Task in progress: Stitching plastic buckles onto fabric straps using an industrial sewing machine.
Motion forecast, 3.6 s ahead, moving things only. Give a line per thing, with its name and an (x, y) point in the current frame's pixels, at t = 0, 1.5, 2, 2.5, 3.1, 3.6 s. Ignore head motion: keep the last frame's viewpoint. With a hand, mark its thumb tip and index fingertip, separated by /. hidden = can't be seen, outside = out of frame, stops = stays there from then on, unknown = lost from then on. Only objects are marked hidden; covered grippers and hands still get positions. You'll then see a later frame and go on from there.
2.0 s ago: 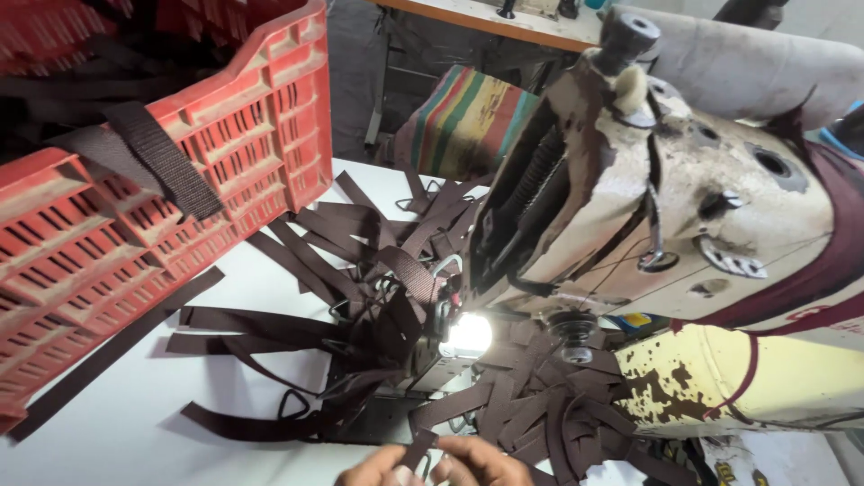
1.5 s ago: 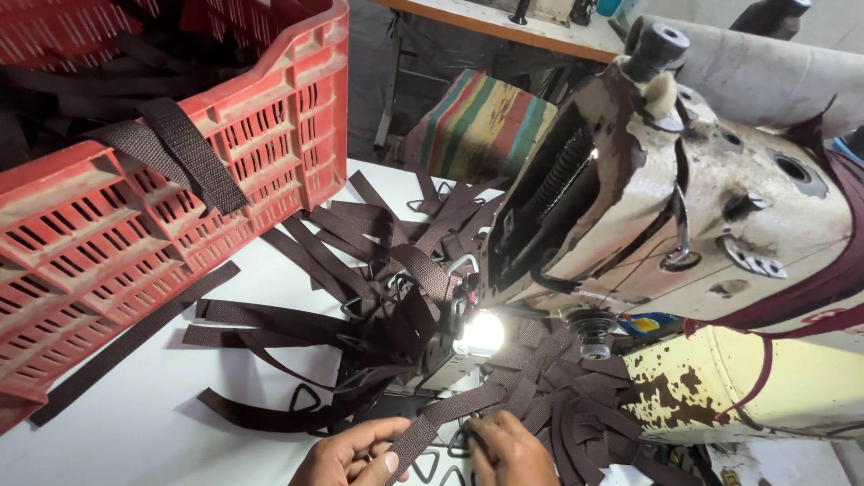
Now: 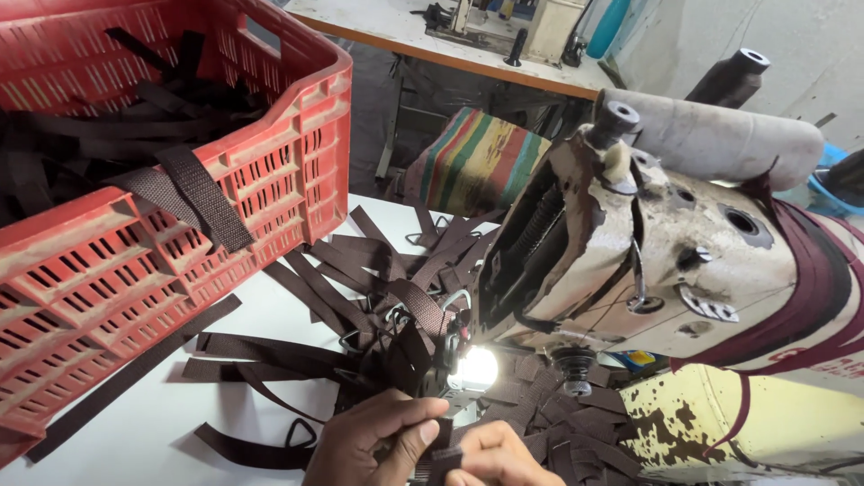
short brown webbing strap: (437, 452) (447, 382) (448, 386) (448, 386) (454, 392) (446, 395)
long brown webbing strap: (135, 377) (135, 377) (165, 375) (265, 387) (519, 416) (483, 406)
left hand: (428, 437)/(438, 407) (379, 378)/(384, 359) (174, 399)/(156, 380) (242, 456)/(233, 435) (455, 413)/(451, 416) (441, 400)/(442, 417)
right hand: (451, 475)/(454, 478) (486, 413)/(468, 414) unknown

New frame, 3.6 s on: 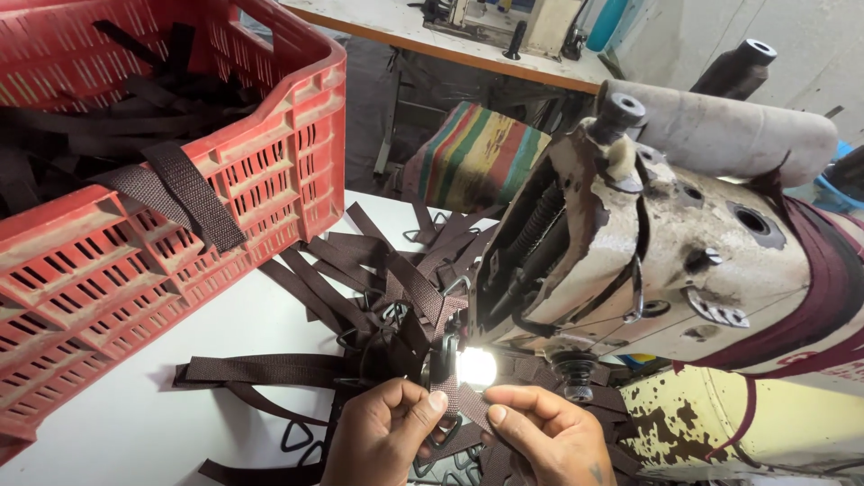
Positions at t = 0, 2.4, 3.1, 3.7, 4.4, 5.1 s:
short brown webbing strap: (444, 401) (440, 398) hidden hidden (448, 367) (452, 363)
triangular plastic buckle: (444, 433) (445, 423) (459, 386) (460, 384) (462, 380) (467, 362)
long brown webbing strap: (482, 412) (468, 402) (481, 380) (484, 378) (487, 371) (489, 355)
left hand: (438, 406)/(439, 424) (432, 388)/(433, 377) (432, 340)/(438, 331) (435, 335)/(439, 328) (437, 339)/(466, 326) (437, 372)/(440, 338)
right hand: (498, 418)/(491, 400) (440, 437)/(432, 451) (447, 393)/(431, 415) (446, 392)/(430, 419) (457, 394)/(449, 409) (482, 367)/(480, 365)

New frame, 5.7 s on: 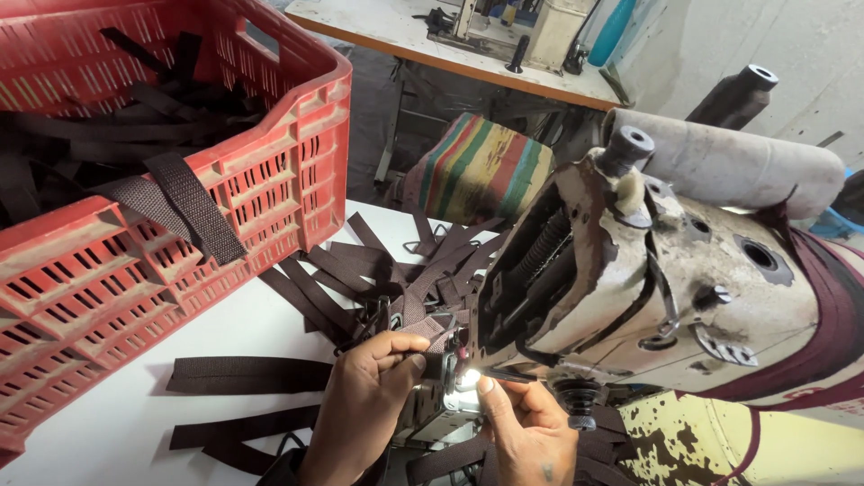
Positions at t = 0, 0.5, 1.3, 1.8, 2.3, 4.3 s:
short brown webbing strap: (454, 371) (442, 420) (440, 345) stops
triangular plastic buckle: (470, 379) (462, 358) (449, 324) stops
long brown webbing strap: (427, 331) (432, 309) (404, 326) stops
bunch of sewn straps with buckles: (257, 412) (257, 412) (257, 412) (290, 379) stops
short brown webbing strap: hidden hidden (496, 485) (489, 470) outside outside
left hand: (416, 368)/(431, 351) (446, 452)/(444, 431) (358, 474)/(355, 453) (351, 416)/(359, 389) outside outside
right hand: (486, 386)/(487, 387) (452, 439)/(443, 445) outside outside/(507, 463) unknown

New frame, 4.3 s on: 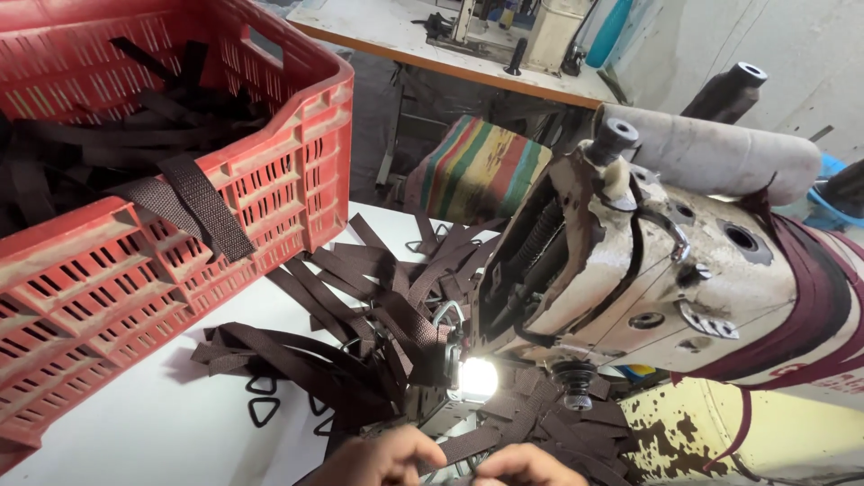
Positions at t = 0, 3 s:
short brown webbing strap: (456, 477) (460, 399)
left hand: outside/(435, 468) (308, 455)/(322, 422)
right hand: (492, 481)/(497, 467) (355, 482)/(359, 450)

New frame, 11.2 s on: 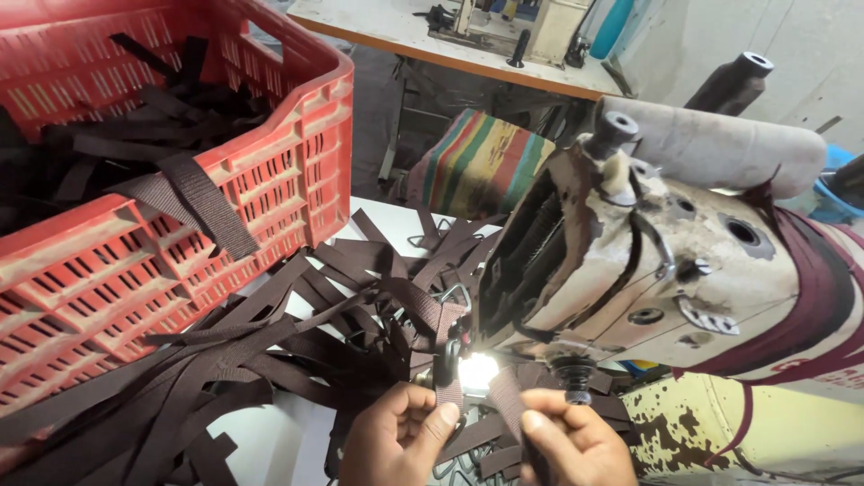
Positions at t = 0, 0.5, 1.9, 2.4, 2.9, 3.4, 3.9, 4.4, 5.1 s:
short brown webbing strap: (450, 398) (445, 402) (448, 403) (446, 403) (441, 389) (445, 384) (448, 379) (452, 374) (452, 362)
triangular plastic buckle: hidden (447, 436) (448, 438) (449, 420) (450, 403) (451, 387) (459, 384) (473, 373) (467, 372)
long brown webbing strap: (513, 412) (477, 410) (471, 413) (477, 417) (481, 404) (485, 389) (485, 385) (456, 424) (449, 325)
left hand: (451, 420)/(445, 418) (440, 413)/(440, 424) (438, 403)/(421, 372) (435, 403)/(441, 396) (435, 380)/(440, 369) (436, 352)/(442, 340) (435, 351)/(446, 335) (433, 396)/(433, 368) (426, 354)/(433, 341)
right hand: (534, 424)/(525, 410) (498, 416)/(490, 404) (479, 416)/(477, 404) unknown

